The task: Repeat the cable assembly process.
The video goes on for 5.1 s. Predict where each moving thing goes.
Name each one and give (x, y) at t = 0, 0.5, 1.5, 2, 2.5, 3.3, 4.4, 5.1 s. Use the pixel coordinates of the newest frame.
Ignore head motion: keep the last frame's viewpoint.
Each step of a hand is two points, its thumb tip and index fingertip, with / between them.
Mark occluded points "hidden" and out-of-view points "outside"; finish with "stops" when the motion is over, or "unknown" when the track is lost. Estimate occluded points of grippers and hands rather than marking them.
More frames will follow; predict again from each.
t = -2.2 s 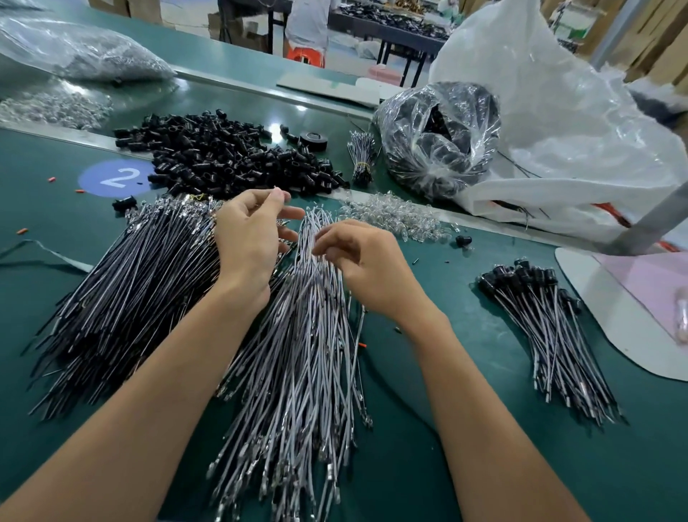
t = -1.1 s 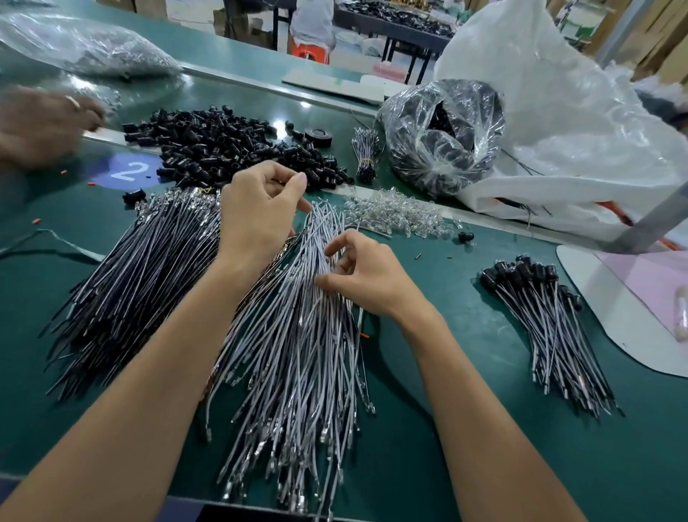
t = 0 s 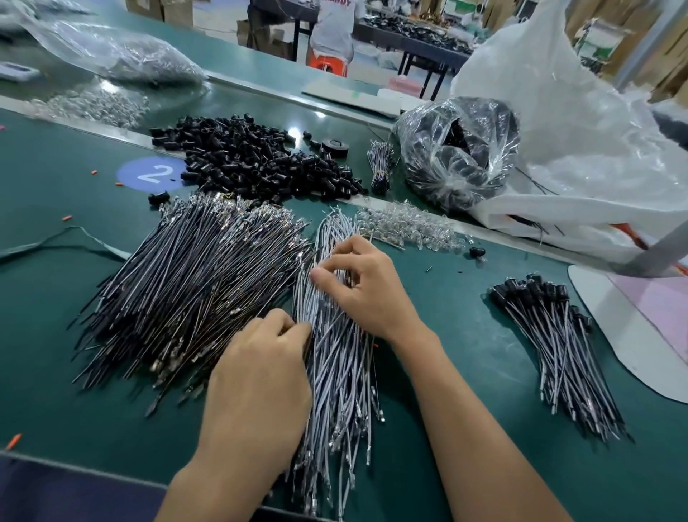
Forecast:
grey wire with metal terminal: hidden hidden hidden (340, 272) (367, 262) (368, 271) (453, 267) (420, 278)
black wire with metal terminal: hidden hidden (295, 303) (286, 308) (292, 286) (356, 262) (452, 267) (419, 280)
left hand: (291, 359)/(308, 335) (314, 300)/(291, 286) (324, 293)/(318, 285) (322, 279)/(317, 279) (319, 260)/(320, 267) (372, 259)/(373, 268) (277, 185)/(284, 185) (357, 231)/(362, 220)
right hand: (312, 268)/(315, 275) (329, 278)/(325, 280) (333, 244)/(328, 267) (341, 249)/(331, 260) (362, 232)/(349, 235) (363, 228)/(352, 236) (454, 234)/(450, 237) (392, 253)/(400, 251)

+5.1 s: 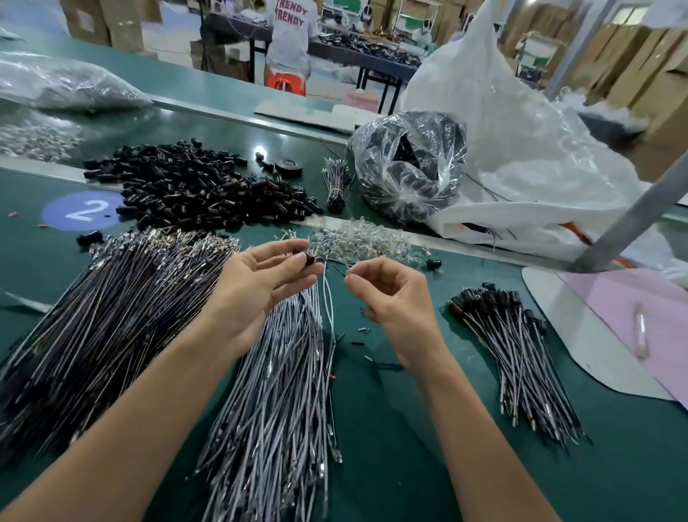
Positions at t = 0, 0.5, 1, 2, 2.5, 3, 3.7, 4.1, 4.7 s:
grey wire with metal terminal: (371, 301) (370, 309) (374, 313) (357, 296) (361, 298) (362, 302) (364, 297) (368, 297) (371, 261)
black wire with metal terminal: (371, 303) (370, 312) (374, 315) (355, 300) (358, 301) (360, 304) (364, 299) (368, 298) (413, 260)
black plastic socket: (306, 258) (317, 266) (324, 267) (315, 252) (315, 251) (326, 260) (339, 277) (338, 277) (422, 245)
left hand: (302, 259)/(308, 246) (319, 268)/(323, 253) (325, 272)/(329, 255) (303, 254)/(302, 240) (304, 253)/(303, 239) (320, 265)/(314, 250) (332, 281)/(337, 259) (329, 265)/(329, 266) (323, 274)/(328, 283)
right hand: (342, 277)/(348, 276) (337, 279)/(342, 278) (342, 276)/(346, 276) (343, 275)/(344, 274) (349, 272)/(350, 272) (347, 271)/(346, 274) (336, 285)/(339, 266) (337, 280)/(339, 270) (425, 240)/(410, 237)

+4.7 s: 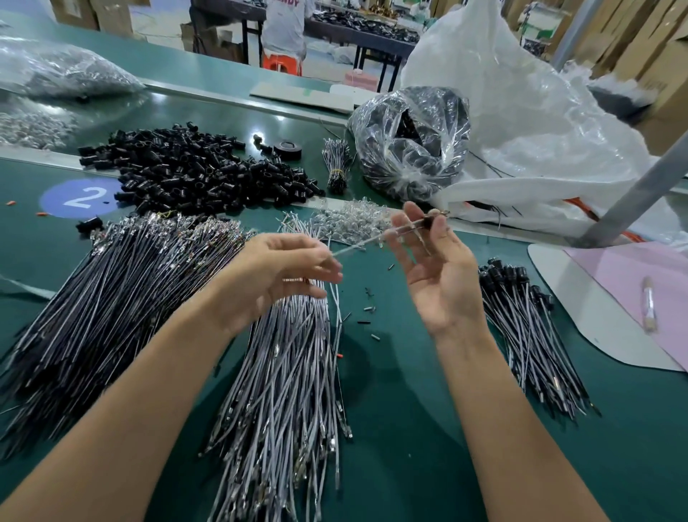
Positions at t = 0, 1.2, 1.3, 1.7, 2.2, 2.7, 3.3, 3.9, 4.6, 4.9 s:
grey wire with metal terminal: (376, 238) (352, 294) (353, 298) (348, 298) (345, 301) (347, 298) (349, 296) (349, 292) (339, 290) (330, 287)
black wire with metal terminal: (419, 237) (353, 298) (354, 301) (349, 301) (346, 303) (348, 300) (350, 298) (349, 294) (339, 292) (330, 289)
black plastic socket: (428, 221) (331, 238) (331, 239) (329, 246) (325, 245) (324, 246) (325, 246) (330, 250) (334, 233) (337, 229)
left hand: (327, 252)/(333, 262) (339, 249)/(344, 244) (340, 247)/(346, 243) (326, 236)/(327, 230) (319, 225)/(321, 222) (320, 224)/(321, 220) (319, 224)/(320, 220) (329, 233)/(319, 239) (345, 251)/(350, 231) (348, 244)/(351, 224)
right hand: (431, 216)/(415, 213) (331, 262)/(332, 262) (332, 262)/(333, 259) (329, 262)/(332, 267) (329, 261)/(333, 271) (329, 261)/(337, 271) (333, 263)/(333, 263) (327, 266)/(327, 263) (332, 260)/(335, 262) (328, 261)/(333, 260)

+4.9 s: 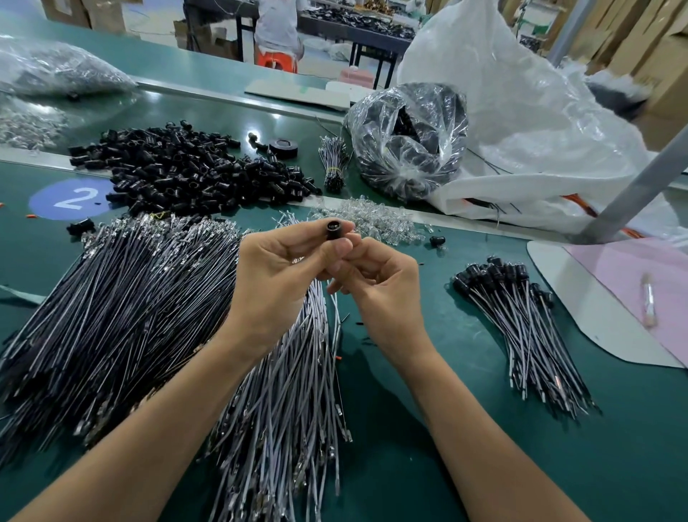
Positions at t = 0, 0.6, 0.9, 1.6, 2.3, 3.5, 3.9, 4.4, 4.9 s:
grey wire with metal terminal: (328, 288) (267, 265) (288, 298) (296, 300) (301, 297) (302, 283) (306, 268) (537, 338) hidden
black wire with metal terminal: (328, 291) (265, 265) (285, 298) (294, 300) (299, 297) (300, 283) (305, 268) (539, 338) hidden
black plastic socket: (334, 229) (279, 207) (313, 240) (334, 251) (339, 257) (328, 233) (333, 209) (514, 277) (495, 262)
small clear plastic cap: hidden hidden hidden (360, 248) (349, 246) (331, 223) (340, 197) hidden hidden
small clear plastic cap: hidden hidden hidden (363, 259) hidden (339, 239) (395, 268) stops
left hand: (346, 245)/(349, 224) (276, 205)/(285, 206) (321, 249)/(319, 243) (334, 259)/(333, 255) (338, 268)/(345, 257) (321, 242)/(329, 231) (298, 211)/(308, 206) (255, 222)/(256, 211) (265, 278)/(254, 281)
right hand: (326, 261)/(331, 261) (364, 241)/(354, 235) (389, 238)/(383, 223) (357, 253)/(362, 242) (348, 250)/(350, 236) (346, 251)/(344, 239) (300, 274)/(289, 280) (503, 296)/(522, 290) (340, 253)/(336, 255)

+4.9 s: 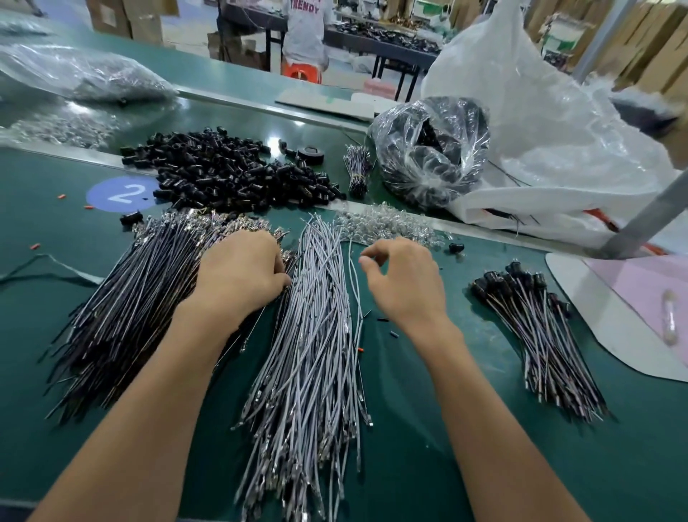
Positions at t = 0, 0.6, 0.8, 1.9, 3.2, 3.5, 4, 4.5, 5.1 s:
black wire with metal terminal: hidden hidden (272, 297) (281, 284) (274, 247) (272, 245) (271, 246) (274, 250) (338, 261)
grey wire with metal terminal: hidden hidden hidden (372, 261) (286, 326) (284, 328) (285, 330) (287, 330) (344, 263)
left hand: (294, 273)/(283, 275) (275, 227)/(281, 222) (312, 243)/(318, 243) (316, 231)/(327, 218) (277, 213)/(280, 206) (274, 214)/(277, 206) (274, 214)/(276, 205) (276, 217)/(279, 209) (346, 251)/(349, 252)
right hand: (365, 252)/(361, 255) (367, 248)/(356, 250) (352, 256)/(342, 256) (380, 233)/(373, 234) (292, 287)/(280, 285) (278, 295)/(303, 282) (284, 273)/(289, 272) (297, 252)/(303, 231) (395, 199)/(400, 195)

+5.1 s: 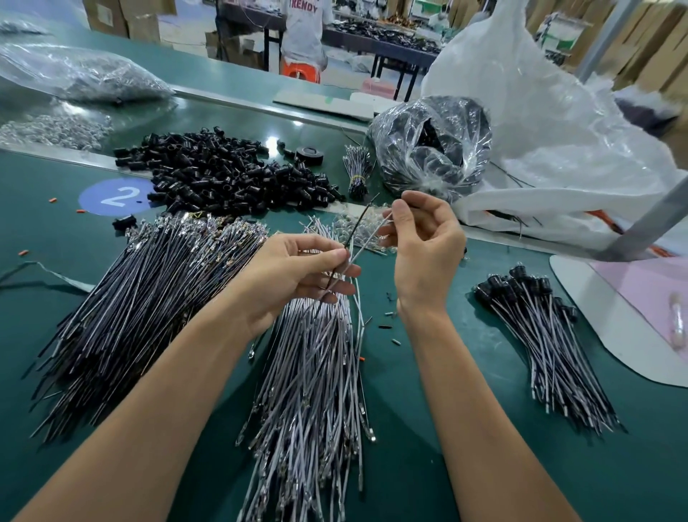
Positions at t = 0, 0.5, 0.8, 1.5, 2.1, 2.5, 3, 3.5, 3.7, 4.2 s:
black wire with metal terminal: (339, 267) (340, 271) (401, 269) (428, 291) (428, 298) (421, 302) (422, 304) stops
grey wire with metal terminal: (344, 269) (344, 271) (400, 273) (427, 293) (429, 300) (422, 304) (423, 306) stops
black plastic socket: hidden hidden hidden hidden (331, 219) (348, 233) (354, 242) (368, 250) stops
left hand: (346, 257)/(349, 257) (350, 267)/(353, 260) (347, 256)/(350, 249) (253, 214)/(262, 209) (330, 206)/(338, 220) (339, 230)/(347, 222) (346, 236)/(357, 231) (359, 249)/(369, 236) stops
right hand: (397, 202)/(402, 199) (378, 205)/(375, 207) (411, 218)/(408, 217) (421, 248)/(423, 252) (400, 253)/(408, 254) (377, 262)/(384, 261) (381, 260)/(387, 258) (384, 261)/(390, 258) stops

